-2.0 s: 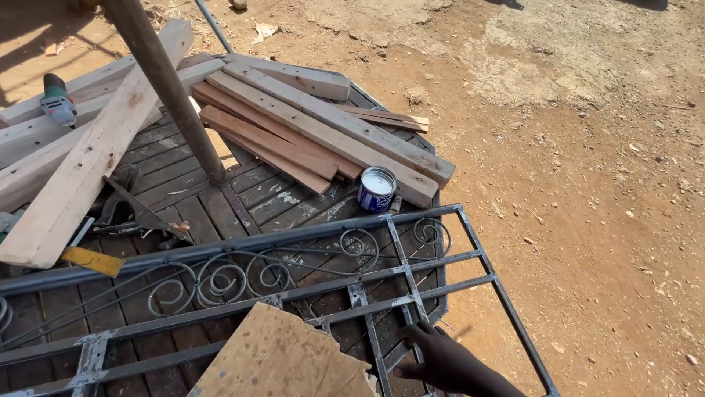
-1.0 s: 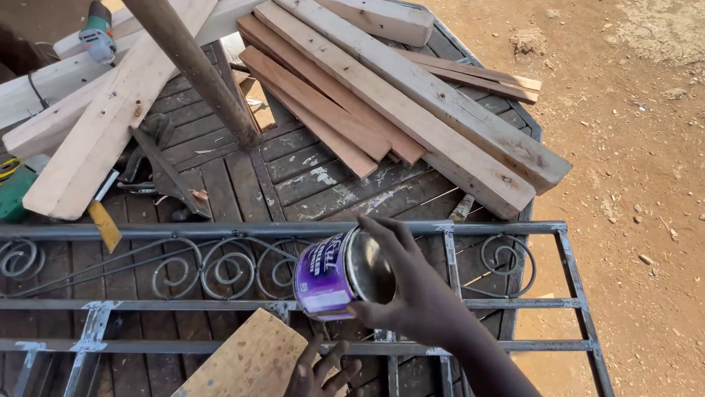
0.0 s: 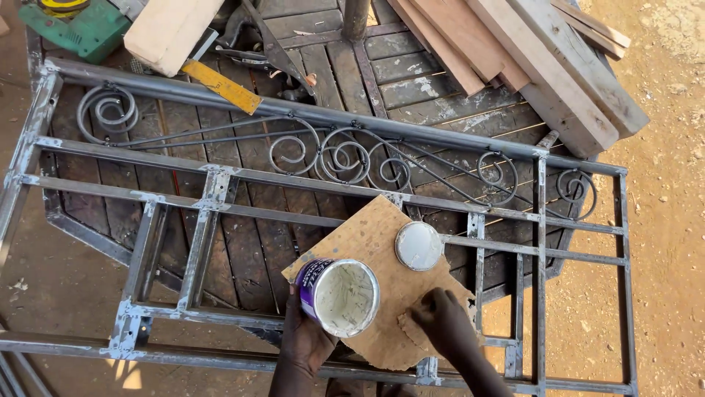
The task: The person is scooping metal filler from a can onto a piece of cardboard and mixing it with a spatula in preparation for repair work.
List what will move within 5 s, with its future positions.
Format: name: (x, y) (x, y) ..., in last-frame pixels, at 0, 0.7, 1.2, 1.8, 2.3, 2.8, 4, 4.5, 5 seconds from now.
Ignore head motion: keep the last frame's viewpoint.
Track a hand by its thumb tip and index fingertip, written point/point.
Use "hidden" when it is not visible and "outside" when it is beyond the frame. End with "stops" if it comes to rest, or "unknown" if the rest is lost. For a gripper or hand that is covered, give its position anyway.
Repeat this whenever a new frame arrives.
small tan spatula: (410, 325) (435, 293) (423, 299) (466, 347) (488, 348) (491, 321) hidden hidden (354, 299)
small thin scraper: hidden hidden (295, 296) (452, 343) (477, 347) hidden hidden hidden hidden
left hand: (291, 288)/(327, 276) (307, 271)/(337, 294) (306, 283)/(306, 290) (452, 343)/(442, 346) (472, 348)/(462, 360) (422, 384)/(410, 394) (366, 325)/(304, 285) (378, 323)/(313, 290) (381, 322)/(313, 293)
right hand: (410, 311)/(426, 309) (425, 291)/(431, 290) (412, 307)/(420, 301) (450, 351)/(476, 363) (490, 353)/(507, 369) (499, 326)/(503, 332) (344, 294)/(347, 298) (351, 295)/(355, 300) (361, 293)/(360, 292)

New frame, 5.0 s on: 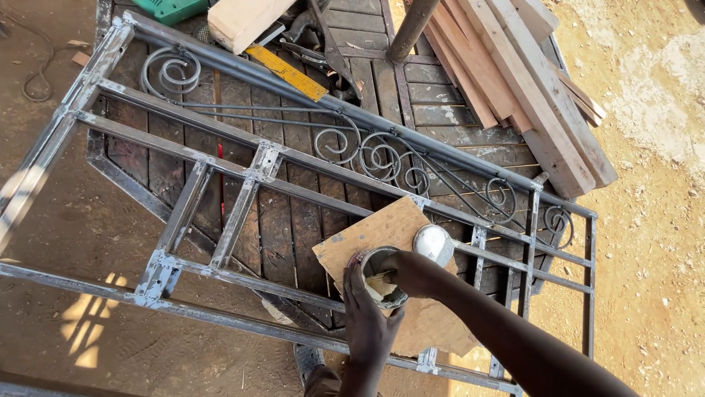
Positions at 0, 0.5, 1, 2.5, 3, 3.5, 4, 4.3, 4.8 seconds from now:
purple filler can: (381, 278) (382, 278) (365, 274) (381, 260) (380, 268) (383, 268) (397, 267) (376, 270) (387, 265)
small tan spatula: (382, 285) (427, 261) (421, 230) hidden hidden hidden (386, 274) (428, 246) (407, 246)
left hand: (409, 306)/(356, 269) (399, 305)/(347, 269) (380, 304)/(327, 267) (402, 294)/(373, 256) (400, 302)/(371, 267) (402, 315)/(374, 274) (395, 298)/(351, 262) (376, 306)/(326, 263) (388, 298)/(341, 259)
right hand: (391, 279)/(388, 279) (445, 265)/(433, 263) (423, 242)/(431, 246) (377, 273)/(382, 274) (369, 271)/(369, 279) (371, 266)/(364, 271) (398, 277)/(390, 274) (435, 255)/(433, 258) (415, 255)/(419, 258)

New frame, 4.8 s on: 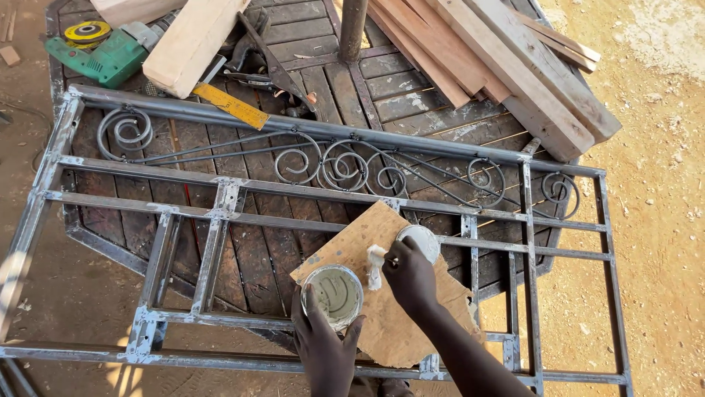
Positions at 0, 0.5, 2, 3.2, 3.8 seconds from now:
purple filler can: (332, 298) (346, 290) (346, 290) (346, 290) (318, 297)
round metal can lid: (419, 241) (419, 241) (419, 241) (416, 248) (328, 302)
small tan spatula: (381, 257) (398, 264) (422, 269) (437, 235) (347, 338)
small thin scraper: hidden (386, 261) (343, 244) (284, 333) hidden
left hand: (365, 317)/(309, 287) (392, 270)/(379, 245) (353, 245)/(346, 251) (292, 322)/(291, 325) (306, 305)/(295, 308)
right hand: (391, 264)/(395, 268) (405, 267)/(407, 267) (420, 269)/(422, 271) (425, 242)/(430, 227) (352, 330)/(336, 326)

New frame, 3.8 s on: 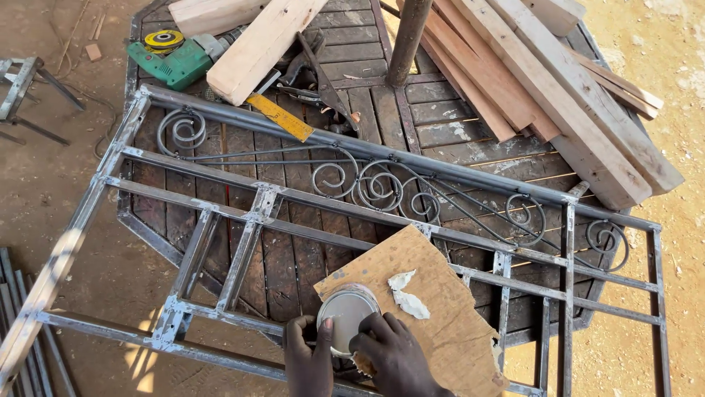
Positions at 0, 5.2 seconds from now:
purple filler can: (348, 319) (431, 104)
round metal can lid: (348, 321) (437, 90)
small tan spatula: (365, 362) (433, 97)
right hand: (370, 355)/(354, 347) (606, 230)/(603, 222)

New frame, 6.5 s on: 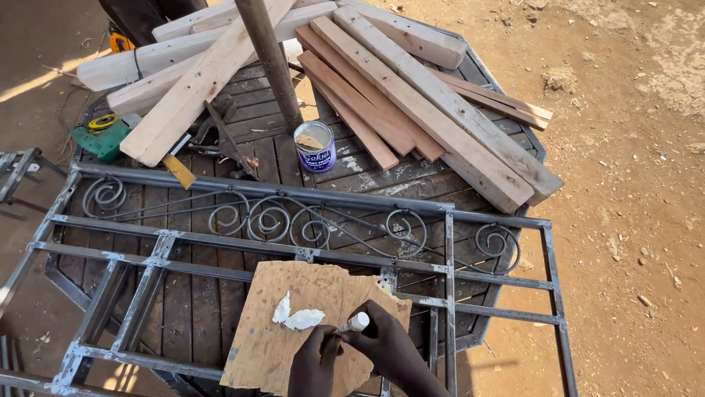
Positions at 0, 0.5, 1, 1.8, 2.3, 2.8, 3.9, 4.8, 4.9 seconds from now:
small hardener tube: (355, 324) (289, 349) outside outside outside (225, 381) (240, 344) (230, 351) (228, 351)
left hand: (334, 335)/(341, 332) (280, 356)/(278, 366) outside outside (245, 390)/outside (226, 359)/(215, 396) (214, 341)/(221, 352) stops
right hand: (342, 333)/(359, 332) (296, 341)/(288, 356) outside outside outside (238, 383)/(248, 383) (252, 345)/(261, 349) (236, 332)/(250, 348) (241, 337)/(247, 357)

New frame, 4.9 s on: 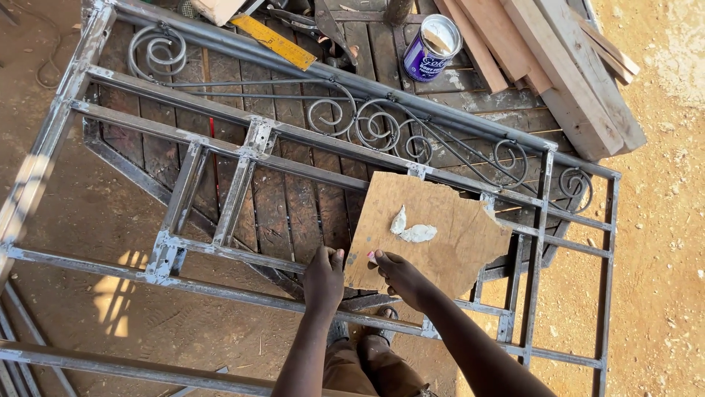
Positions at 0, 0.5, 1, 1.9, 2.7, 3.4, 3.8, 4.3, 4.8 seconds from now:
small hardener tube: (374, 258) (378, 253) (369, 251) (390, 266) (384, 256) (389, 251) (378, 252) (380, 256) (388, 252)
right hand: (378, 246)/(370, 264) (376, 244)/(377, 264) (367, 244)/(376, 259) (386, 270)/(383, 263) (382, 260)/(387, 259) (388, 244)/(388, 259) (370, 253)/(389, 266) (376, 258)/(388, 264) (384, 242)/(392, 261)

